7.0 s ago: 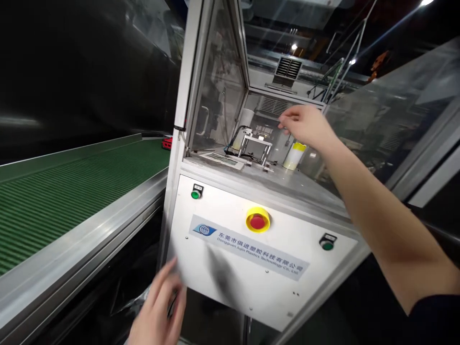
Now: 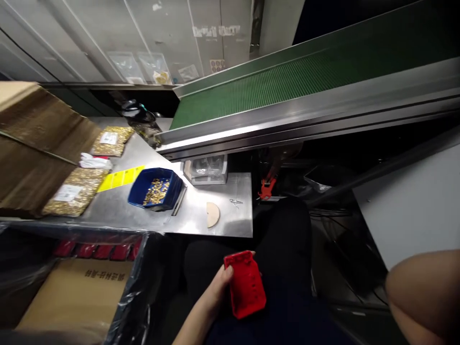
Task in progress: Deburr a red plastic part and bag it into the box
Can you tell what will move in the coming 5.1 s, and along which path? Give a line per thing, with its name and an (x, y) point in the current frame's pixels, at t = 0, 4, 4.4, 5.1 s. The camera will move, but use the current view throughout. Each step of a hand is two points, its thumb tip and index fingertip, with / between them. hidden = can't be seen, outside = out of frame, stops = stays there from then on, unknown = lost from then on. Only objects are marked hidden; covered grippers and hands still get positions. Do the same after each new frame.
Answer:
red and black plastic housing: (245, 284) hidden hidden (244, 269)

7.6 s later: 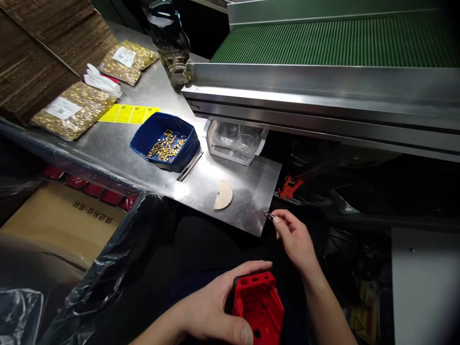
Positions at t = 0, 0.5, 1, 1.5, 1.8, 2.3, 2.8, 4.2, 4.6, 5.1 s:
red and black plastic housing: (257, 309) (255, 305) (258, 312) (258, 313) (258, 313) (256, 315) (256, 311) (256, 273) (250, 271) (251, 280)
small metal nail clipper: (271, 217) (257, 279) (259, 280) (252, 281) (252, 280) (248, 280) (263, 209) (254, 203) stops
left hand: outside/(269, 267) (251, 297)/(264, 259) (253, 304)/(264, 262) (253, 304)/(266, 265) (253, 301)/(268, 264) (249, 307)/(272, 271) (245, 300)/(269, 266) (242, 244)/(252, 235) (242, 234)/(253, 240) (253, 259)/(260, 260)
right hand: (273, 220)/(268, 219) (262, 293)/(255, 279) (268, 291)/(259, 279) (266, 295)/(251, 276) (268, 296)/(253, 278) (268, 296)/(255, 279) (262, 213)/(264, 207) (269, 306)/(261, 314) (256, 298)/(250, 309) (255, 271)/(244, 265)

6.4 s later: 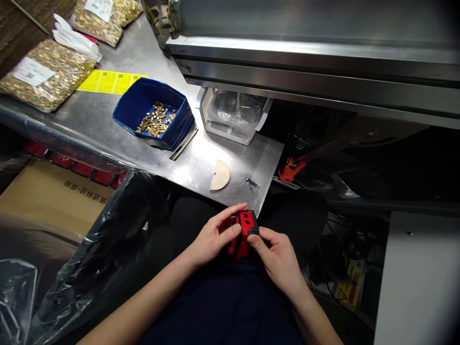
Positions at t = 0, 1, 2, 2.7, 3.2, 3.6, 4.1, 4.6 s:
red and black plastic housing: (244, 233) (247, 237) (245, 248) (240, 253) (241, 255) (240, 250) stops
left hand: (242, 222)/(248, 207) (240, 277)/(243, 205) (244, 232)/(253, 222) (238, 234)/(252, 228) (242, 265)/(250, 223) (245, 271)/(241, 219) (247, 268)/(241, 220) (244, 263)/(236, 216)
right hand: (248, 235)/(241, 241) (262, 218)/(250, 230) (245, 243)/(237, 237) (234, 261)/(230, 269) (242, 258)/(233, 255) (246, 247)/(244, 264) (266, 235)/(247, 254) (251, 245)/(246, 262)

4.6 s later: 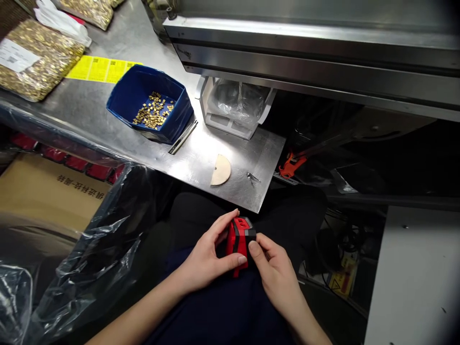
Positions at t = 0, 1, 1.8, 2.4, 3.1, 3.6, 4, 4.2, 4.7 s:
red and black plastic housing: (241, 242) (198, 276) (207, 267) (211, 271) stops
beige half-round pad: (221, 170) (217, 170) (230, 278) (226, 275) (222, 272) (222, 272) (214, 271) (216, 275) (216, 277)
left hand: (245, 257)/(237, 210) (157, 284)/(218, 227) (203, 226)/(220, 220) (210, 225)/(230, 236) (208, 229)/(226, 232) (207, 229)/(227, 232) (206, 229)/(226, 234) (204, 228)/(225, 234) (208, 228)/(228, 231)
right hand: (252, 238)/(247, 256) (217, 174)/(230, 167) (240, 290)/(240, 288) (227, 281)/(234, 287) (226, 282)/(232, 288) (227, 278)/(232, 284) (224, 277)/(231, 282) (227, 275)/(235, 281) (229, 275)/(234, 281)

